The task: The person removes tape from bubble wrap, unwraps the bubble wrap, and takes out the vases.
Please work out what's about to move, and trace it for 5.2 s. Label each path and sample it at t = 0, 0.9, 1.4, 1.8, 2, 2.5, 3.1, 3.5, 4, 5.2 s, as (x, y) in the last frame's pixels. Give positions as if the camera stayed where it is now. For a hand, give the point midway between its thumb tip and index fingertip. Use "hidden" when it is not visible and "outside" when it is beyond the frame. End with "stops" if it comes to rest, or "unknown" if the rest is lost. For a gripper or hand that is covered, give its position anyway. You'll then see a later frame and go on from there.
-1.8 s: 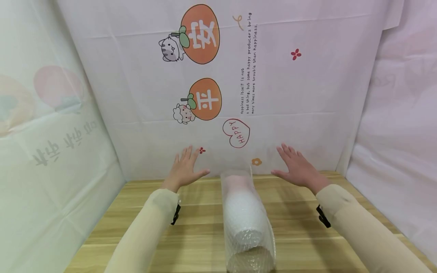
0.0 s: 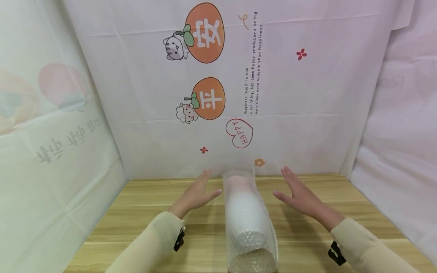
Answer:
left hand: (220, 180) (226, 191) (230, 196) (231, 195) (233, 194) (235, 196) (236, 197) unknown
right hand: (282, 181) (278, 194) (276, 198) (276, 201) (275, 203) (272, 207) (269, 208) stops

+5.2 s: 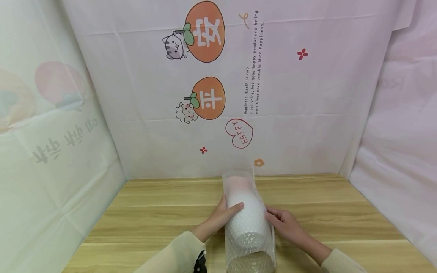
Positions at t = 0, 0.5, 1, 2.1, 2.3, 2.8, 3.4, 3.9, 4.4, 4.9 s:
right hand: (269, 209) (269, 209) (271, 209) (275, 201) (273, 198) (266, 196) stops

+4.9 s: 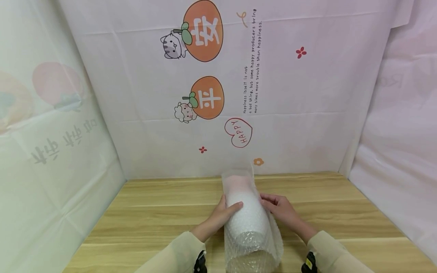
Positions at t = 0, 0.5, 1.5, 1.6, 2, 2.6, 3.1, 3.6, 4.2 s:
right hand: (264, 198) (264, 197) (269, 195) (269, 195) (270, 189) (263, 186) (260, 187) stops

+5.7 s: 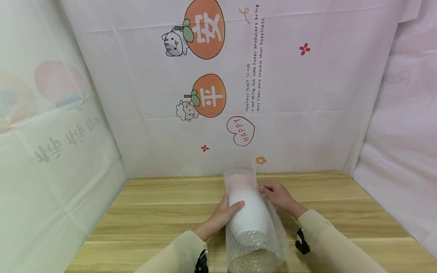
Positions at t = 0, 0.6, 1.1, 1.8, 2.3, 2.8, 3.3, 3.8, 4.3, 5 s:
right hand: (264, 188) (266, 182) (263, 178) (259, 180) stops

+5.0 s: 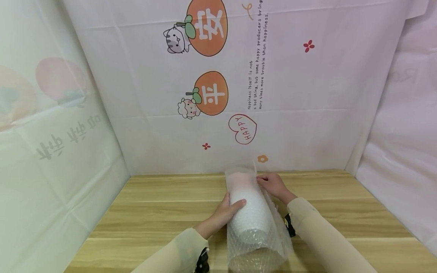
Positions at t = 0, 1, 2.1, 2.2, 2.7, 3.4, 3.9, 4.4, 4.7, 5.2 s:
right hand: (261, 179) (260, 179) (263, 181) (263, 181) (266, 181) (269, 186) (272, 189) (276, 193) (277, 194) (279, 195)

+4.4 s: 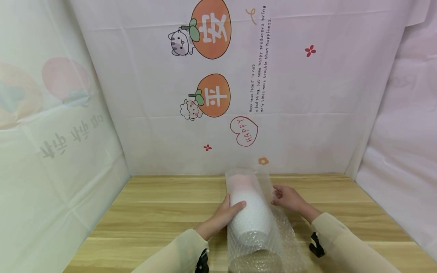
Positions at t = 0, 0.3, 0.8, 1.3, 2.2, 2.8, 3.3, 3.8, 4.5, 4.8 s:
right hand: (276, 194) (278, 196) (280, 197) (279, 200) (277, 204) (276, 206) unknown

